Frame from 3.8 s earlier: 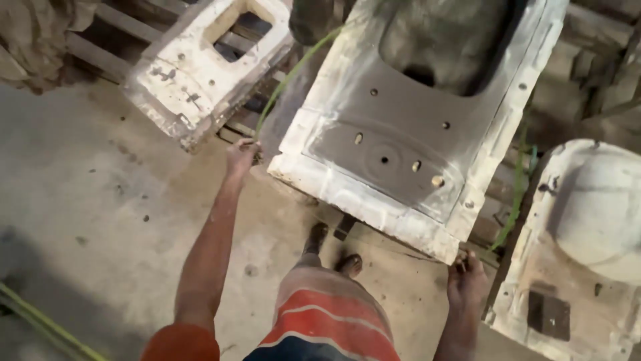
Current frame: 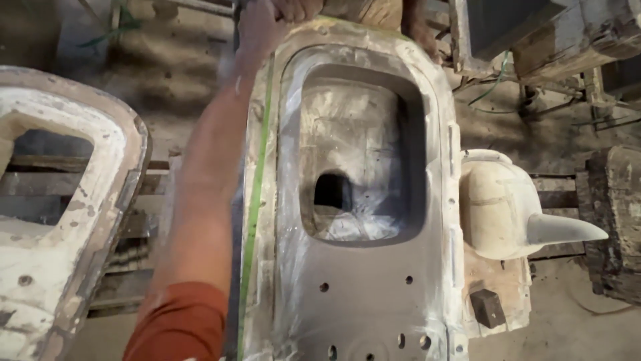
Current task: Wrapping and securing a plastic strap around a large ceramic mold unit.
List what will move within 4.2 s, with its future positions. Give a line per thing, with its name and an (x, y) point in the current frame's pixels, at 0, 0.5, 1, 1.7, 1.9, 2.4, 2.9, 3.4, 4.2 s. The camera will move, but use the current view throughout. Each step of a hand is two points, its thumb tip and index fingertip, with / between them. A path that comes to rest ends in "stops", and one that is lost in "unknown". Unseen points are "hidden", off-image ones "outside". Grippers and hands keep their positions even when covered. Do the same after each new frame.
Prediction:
green plastic strap: (260, 165) (250, 186) (188, 175) (197, 291) (194, 269) (175, 136) (203, 61) (182, 213) (202, 65)
left hand: (286, 27)/(272, 16) (271, 48)/(269, 46) unknown

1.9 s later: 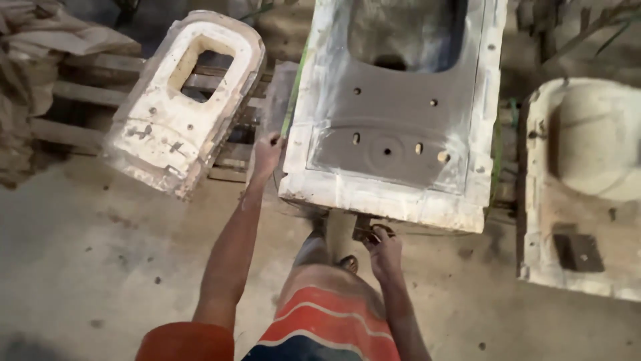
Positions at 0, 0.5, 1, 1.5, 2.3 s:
green plastic strap: (293, 95) (301, 4) outside (292, 69) outside
left hand: (283, 138)/(281, 139) (279, 75)/(279, 80) (303, 5)/outside outside outside
right hand: (381, 231)/(379, 228) (461, 261)/(455, 258) (493, 270)/(492, 275) (476, 16)/(502, 3) (519, 153)/(529, 148)

